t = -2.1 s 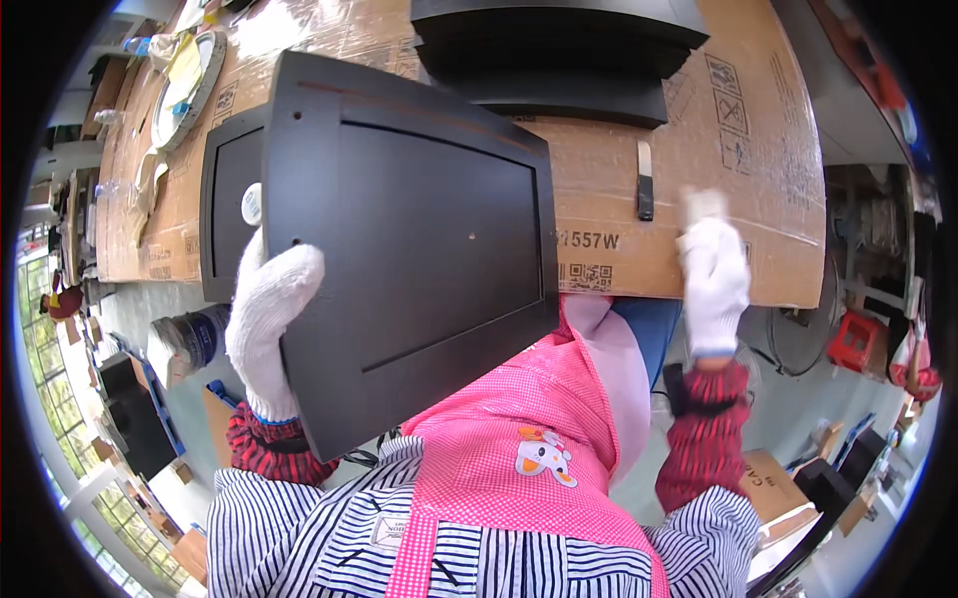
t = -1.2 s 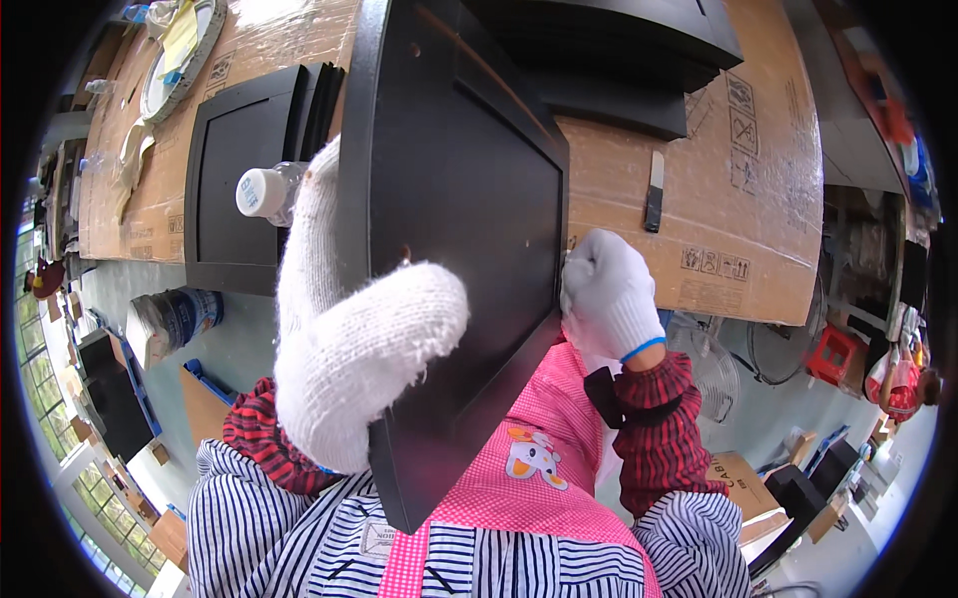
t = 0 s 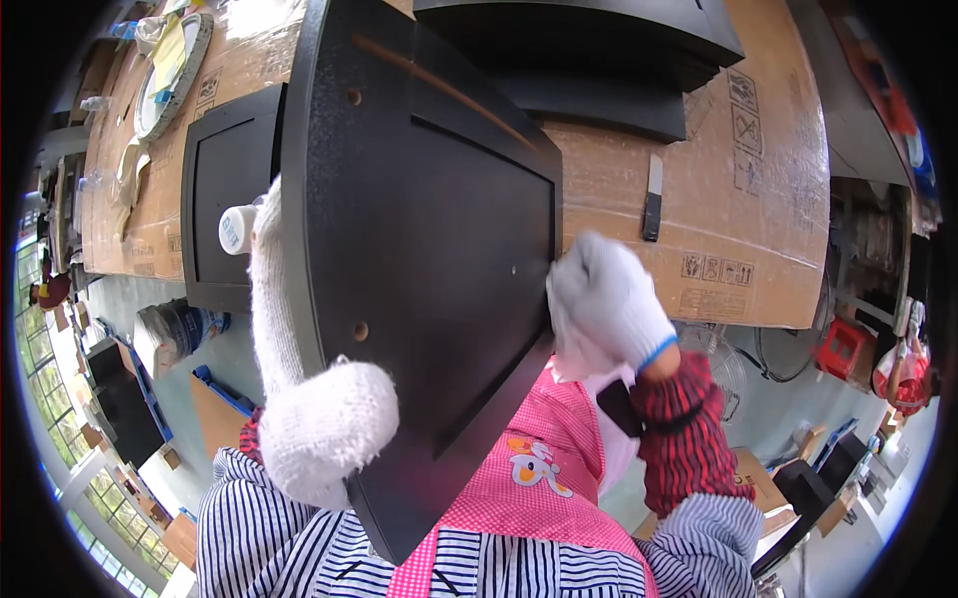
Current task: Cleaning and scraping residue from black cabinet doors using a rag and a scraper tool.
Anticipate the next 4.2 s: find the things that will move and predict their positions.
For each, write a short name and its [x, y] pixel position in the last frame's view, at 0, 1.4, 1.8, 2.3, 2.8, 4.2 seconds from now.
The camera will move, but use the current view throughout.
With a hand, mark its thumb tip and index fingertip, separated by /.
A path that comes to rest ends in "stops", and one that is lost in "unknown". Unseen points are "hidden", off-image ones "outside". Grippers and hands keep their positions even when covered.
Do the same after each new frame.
black cabinet door: [464, 269] [439, 258] [429, 258] [444, 273] [444, 280] [573, 253]
white rag: [572, 329] [598, 363] [557, 335] [579, 365] [488, 396] [740, 311]
left hand: [319, 369]/[308, 295] [244, 366]/[246, 322] [224, 340]/[229, 297] [220, 271]/[240, 227] [201, 255]/[241, 217] [480, 255]/[484, 238]
right hand: [559, 252]/[576, 255] [577, 315]/[587, 319] [546, 300]/[560, 294] [476, 365]/[490, 336] [481, 361]/[500, 347] [806, 261]/[802, 261]

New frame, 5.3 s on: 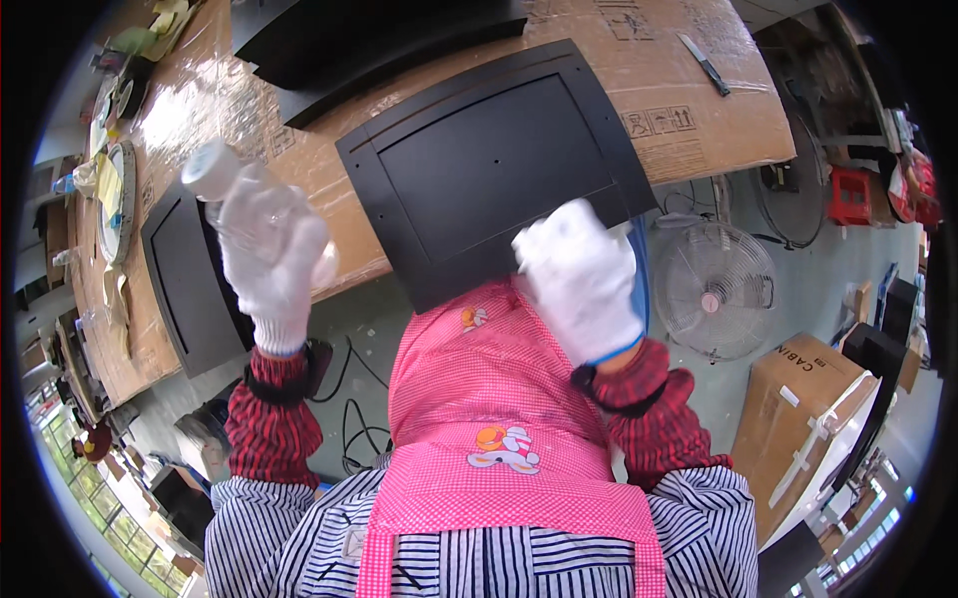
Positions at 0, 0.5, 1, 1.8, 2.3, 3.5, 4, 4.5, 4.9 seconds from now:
white rag: [530, 248] [559, 255] [702, 164] [724, 178] [724, 175] [565, 238] [575, 228] [568, 228] [588, 241]
clear plastic bottle with white cap: [251, 214] [388, 315] [361, 259] [484, 252] [460, 266] [230, 161] [231, 169] stops
left hand: [301, 218]/[245, 178] [430, 342]/[384, 235] [402, 293]/[339, 211] [454, 300]/[456, 206] [428, 301]/[445, 227] [299, 165]/[269, 147] [378, 211]/[359, 200] [384, 154]/[363, 126] [385, 154]/[363, 128]
right hand: [549, 241]/[561, 229] [550, 245]/[550, 239] [714, 114]/[722, 104] [650, 101]/[661, 92] [651, 98]/[662, 90] [568, 232]/[575, 211] [575, 213]/[587, 211] [572, 214]/[582, 210] [581, 217]/[589, 211]

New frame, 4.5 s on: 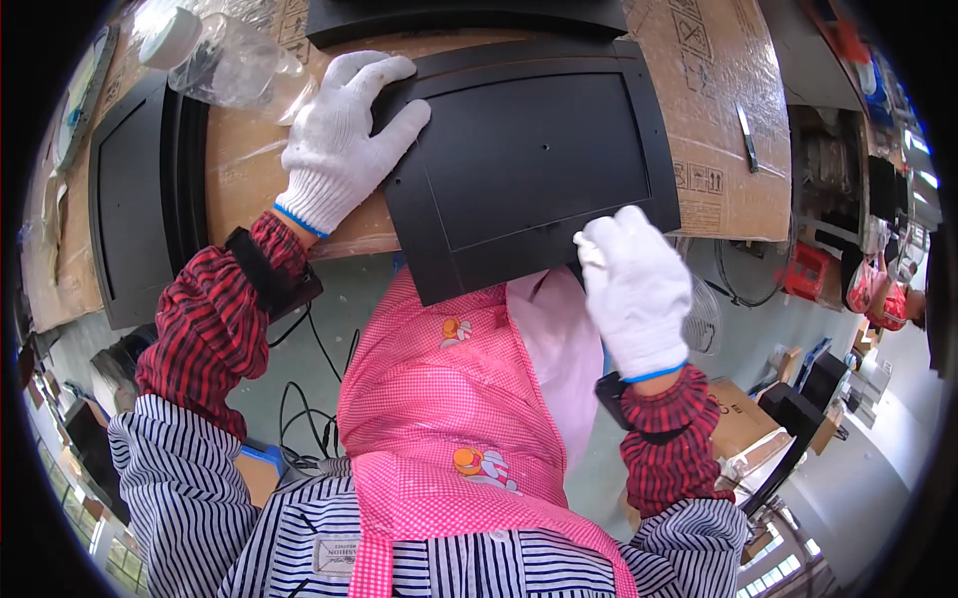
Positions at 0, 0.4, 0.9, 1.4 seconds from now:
white rag: [590, 254] [604, 273] [595, 256] [624, 272]
right hand: [598, 242]/[608, 241] [605, 247]/[615, 244] [595, 223]/[600, 221] [510, 247]/[520, 242]

